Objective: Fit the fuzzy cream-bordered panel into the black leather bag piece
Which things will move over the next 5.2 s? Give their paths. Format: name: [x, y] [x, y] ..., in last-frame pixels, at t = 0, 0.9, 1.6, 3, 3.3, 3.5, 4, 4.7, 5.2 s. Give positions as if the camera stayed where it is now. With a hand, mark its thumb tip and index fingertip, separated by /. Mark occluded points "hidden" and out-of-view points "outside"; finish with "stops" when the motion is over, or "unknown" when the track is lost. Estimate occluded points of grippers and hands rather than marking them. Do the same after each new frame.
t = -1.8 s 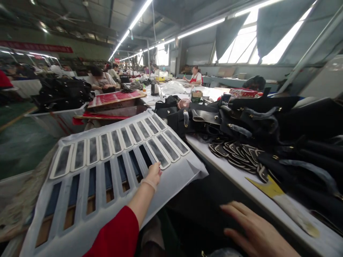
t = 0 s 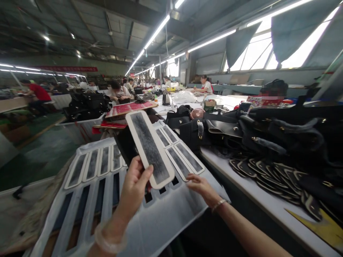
fuzzy cream-bordered panel: [149, 148] hidden hidden hidden outside hidden outside outside outside

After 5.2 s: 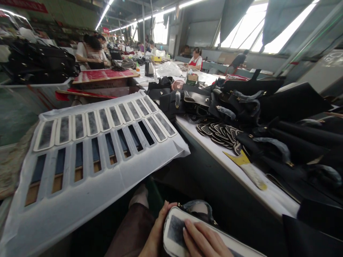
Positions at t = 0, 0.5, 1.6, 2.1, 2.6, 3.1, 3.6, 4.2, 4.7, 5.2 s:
fuzzy cream-bordered panel: [209, 241] [214, 242] [216, 251] [219, 248] [221, 254] [220, 255] outside outside outside [223, 256]
black leather bag piece: [206, 243] [212, 246] outside [215, 254] outside outside outside outside outside outside
left hand: [168, 200]/[179, 205] [168, 201]/[179, 209] [164, 217]/[166, 206] [165, 209]/[175, 204] [164, 217]/[169, 209] [166, 222]/[169, 210] [163, 212]/[171, 208] [168, 216]/[164, 232] [168, 214]/[162, 227] [165, 211]/[173, 209]

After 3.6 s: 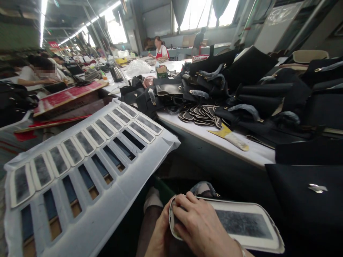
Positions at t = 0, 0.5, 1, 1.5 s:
black leather bag piece: [224, 241] [226, 235] [226, 235] [223, 232]
left hand: [165, 210]/[174, 202] [171, 211]/[171, 226] [170, 209]/[169, 222] [168, 207]/[176, 201]
right hand: [177, 221]/[174, 219] [177, 221]/[174, 216] [181, 223]/[175, 213] [184, 222]/[177, 212]

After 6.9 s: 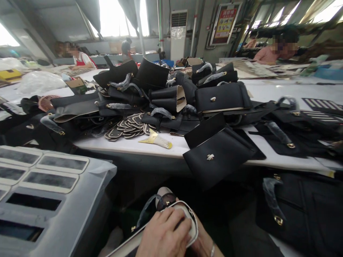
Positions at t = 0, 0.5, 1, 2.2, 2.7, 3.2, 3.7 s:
fuzzy cream-bordered panel: [155, 237] [180, 205] [168, 233] [161, 237] [163, 233] [167, 232] [156, 234]
black leather bag piece: [158, 241] [182, 207] [171, 238] [165, 238] [165, 236] [165, 229] [150, 219]

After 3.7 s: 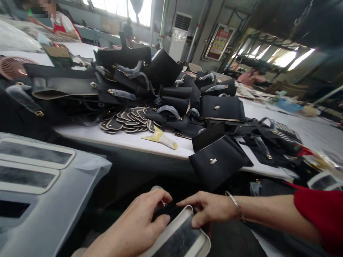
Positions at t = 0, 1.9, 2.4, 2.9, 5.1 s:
fuzzy cream-bordered panel: [178, 241] hidden hidden outside outside
black leather bag piece: [169, 225] hidden hidden [157, 240] outside

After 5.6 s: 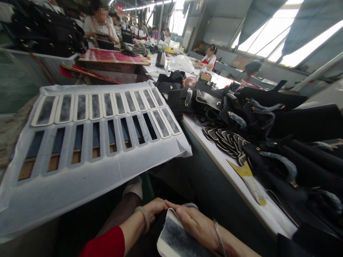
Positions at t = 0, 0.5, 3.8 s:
fuzzy cream-bordered panel: [181, 240] [189, 246] outside
black leather bag piece: [166, 241] [184, 250] outside
right hand: [176, 208]/[165, 201] [183, 216]/[172, 201] outside

